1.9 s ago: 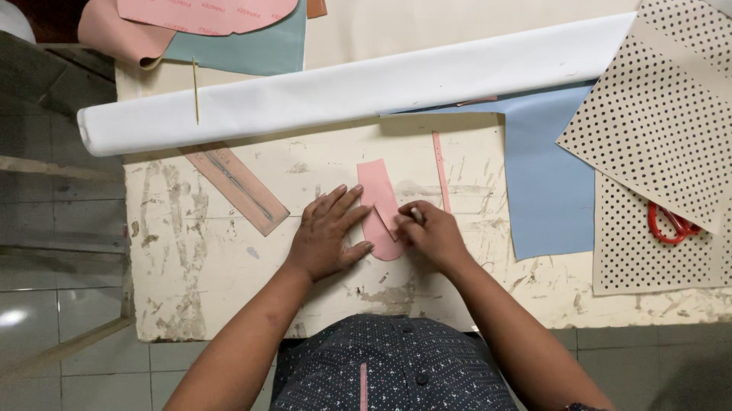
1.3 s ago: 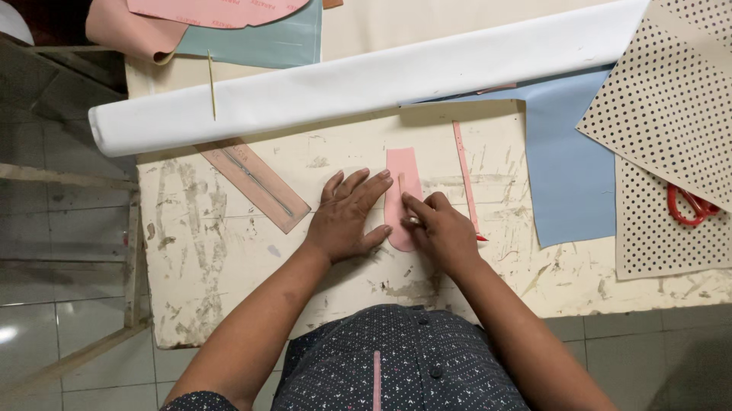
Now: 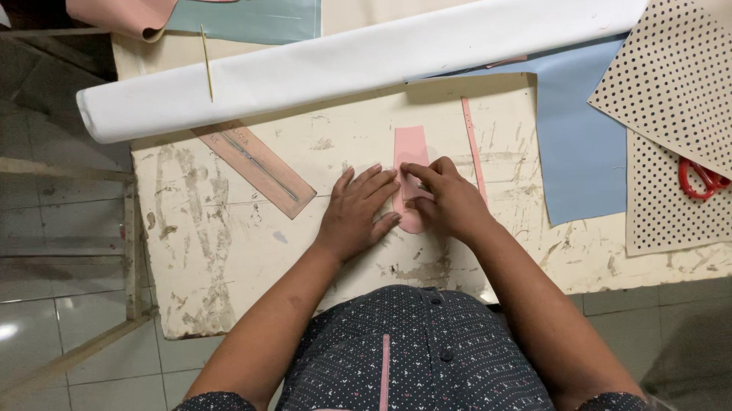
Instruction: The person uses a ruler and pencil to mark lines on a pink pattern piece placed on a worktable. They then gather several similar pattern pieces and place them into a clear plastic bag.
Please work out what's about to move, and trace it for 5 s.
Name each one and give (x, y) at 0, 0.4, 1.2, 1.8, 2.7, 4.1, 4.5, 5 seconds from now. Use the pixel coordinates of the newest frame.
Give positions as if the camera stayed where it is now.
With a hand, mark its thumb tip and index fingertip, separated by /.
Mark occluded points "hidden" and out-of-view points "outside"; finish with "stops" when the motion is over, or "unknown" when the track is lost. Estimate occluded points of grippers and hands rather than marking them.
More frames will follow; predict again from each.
left hand: (400, 216)/(399, 180) (399, 215)/(398, 178) (399, 215)/(398, 180) (394, 210)/(400, 182) (394, 208)/(402, 181) (404, 212)/(409, 178) (397, 228)/(381, 187) (263, 311)/(245, 295)
right hand: (410, 203)/(403, 164) (407, 211)/(404, 170) (411, 219)/(406, 169) (409, 221)/(408, 173) (411, 221)/(409, 175) (442, 181)/(468, 156) (438, 188)/(471, 155) (348, 253)/(348, 226)

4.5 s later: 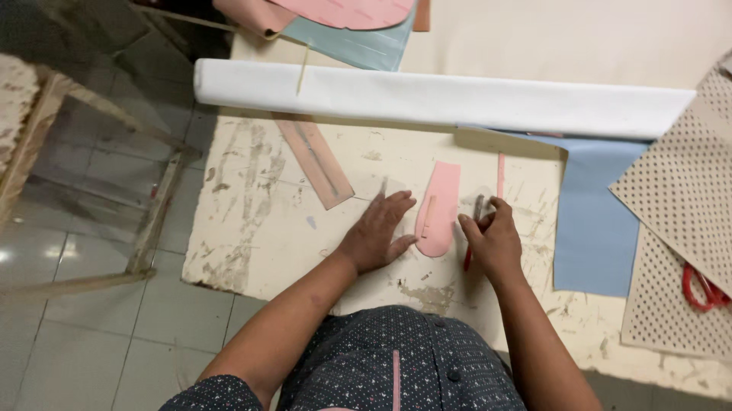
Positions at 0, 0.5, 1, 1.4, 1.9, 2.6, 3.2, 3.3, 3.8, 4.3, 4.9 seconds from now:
dark pencil: hidden hidden hidden outside (46, 224) (461, 248) (493, 242) (491, 239) (483, 233) (472, 228) (468, 226)
left hand: (415, 239)/(412, 199) (279, 272)/(268, 253) outside outside (47, 237)/(46, 238) (402, 247)/(405, 233) (423, 239)/(429, 212) stops
right hand: (460, 217)/(495, 198) (364, 250)/(371, 228) (279, 212)/(296, 198) (271, 211)/(291, 204) (247, 217)/(255, 197) (451, 267)/(457, 261) (468, 228)/(462, 224) (464, 225)/(459, 221) (458, 221)/(452, 219) (449, 216)/(449, 207) (446, 214)/(446, 207)

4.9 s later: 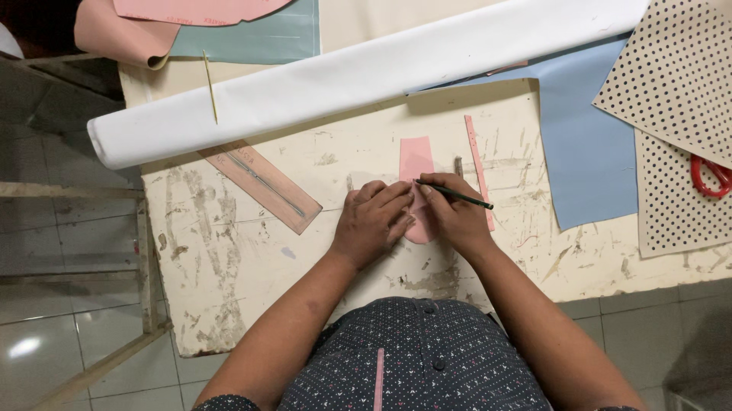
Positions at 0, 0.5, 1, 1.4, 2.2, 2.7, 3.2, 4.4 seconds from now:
dark pencil: (454, 194) (450, 198) (452, 230) (453, 231) (442, 240) (457, 211) (433, 211) (437, 186)
left hand: (408, 221)/(408, 196) (408, 223)/(408, 197) (406, 220)/(407, 201) (407, 217)/(407, 200) (400, 216)/(409, 201) (408, 226)/(408, 197) (406, 216)/(403, 176) (411, 226)/(407, 200)
right hand: (426, 189)/(424, 179) (424, 192)/(422, 182) (427, 229)/(423, 219) (426, 231)/(422, 224) (415, 237)/(414, 226) (427, 215)/(429, 201) (413, 210)/(414, 200) (412, 186)/(414, 176)

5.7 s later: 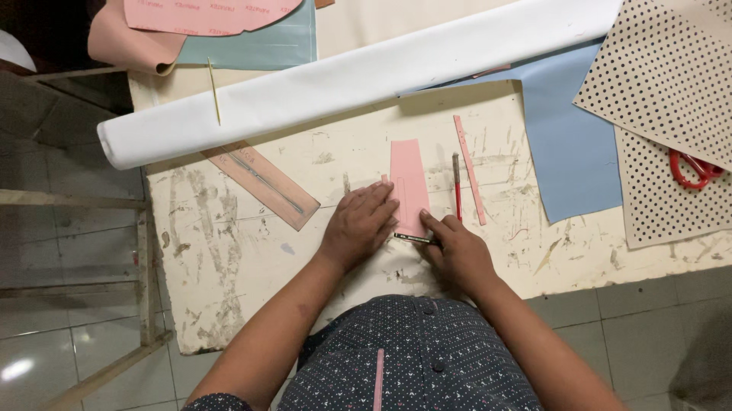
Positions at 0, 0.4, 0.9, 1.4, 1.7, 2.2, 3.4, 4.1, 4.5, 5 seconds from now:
pink rounded pattern piece: (408, 188) (408, 188) (408, 188) (408, 188) (389, 188) (381, 190) (399, 190) stops
long pink ruler strip: (470, 169) (470, 169) (470, 169) (477, 162) (425, 174) (391, 190) (382, 198) stops
dark pencil: (423, 240) (418, 238) (447, 224) (485, 206) (454, 211) (421, 221) (399, 245) (395, 240) (391, 241) (404, 245)
left hand: (394, 223)/(396, 202) (391, 221)/(387, 194) (393, 223)/(395, 195) (395, 221)/(397, 195) (386, 213)/(381, 196) (369, 214)/(373, 195) (383, 229)/(382, 189) stops
right hand: (418, 247)/(421, 214) (419, 248)/(420, 213) (453, 234)/(456, 210) (479, 210)/(490, 206) (443, 223)/(446, 221) (407, 234)/(409, 233) (404, 253)/(401, 227) (386, 252)/(394, 223) (387, 252)/(389, 223) (404, 244)/(408, 219)

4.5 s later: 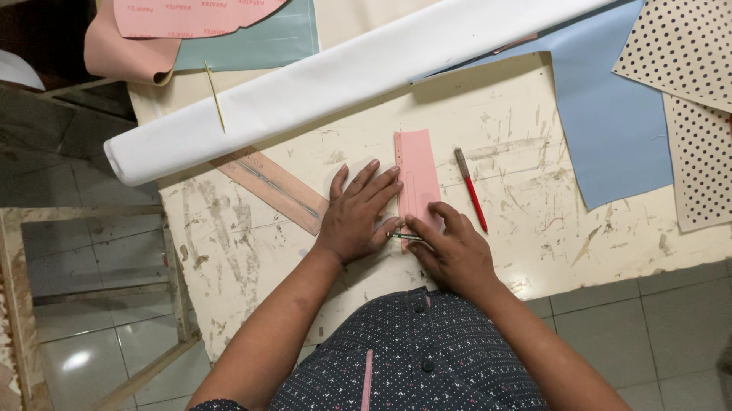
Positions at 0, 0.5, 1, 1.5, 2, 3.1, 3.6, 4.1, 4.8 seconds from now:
right hand: (411, 249)/(410, 219) (428, 239)/(431, 214) (408, 246)/(429, 216) (410, 246)/(420, 214) (411, 244)/(424, 214) (410, 246)/(424, 214) (415, 242)/(424, 213) (427, 240)/(424, 213) (423, 235)/(426, 215)

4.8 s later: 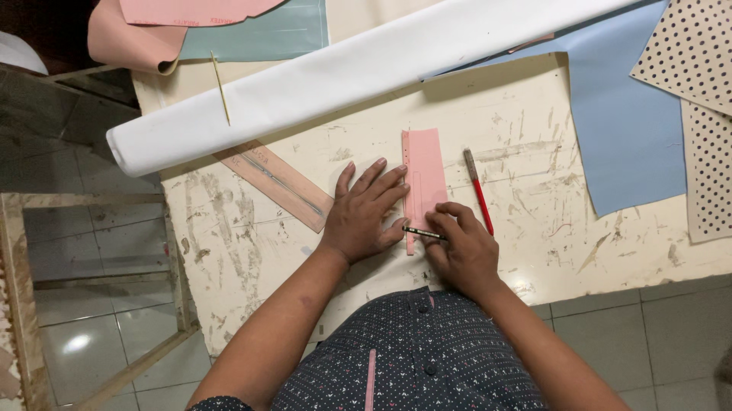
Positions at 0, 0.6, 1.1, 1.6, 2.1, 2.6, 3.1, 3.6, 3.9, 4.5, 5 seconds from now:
dark pencil: (430, 234) (434, 208) (434, 212) (431, 220) (427, 223) (458, 184) (465, 190) (461, 189) (458, 191) (456, 224) (456, 237)
right hand: (428, 236)/(432, 216) (429, 221)/(445, 213) (427, 222)/(444, 216) (427, 226)/(442, 215) (423, 229)/(441, 218) (455, 207)/(449, 212) (441, 186)/(436, 177) (437, 184)/(433, 175) (432, 187)/(430, 180) (431, 220)/(430, 212) (432, 234)/(429, 225)

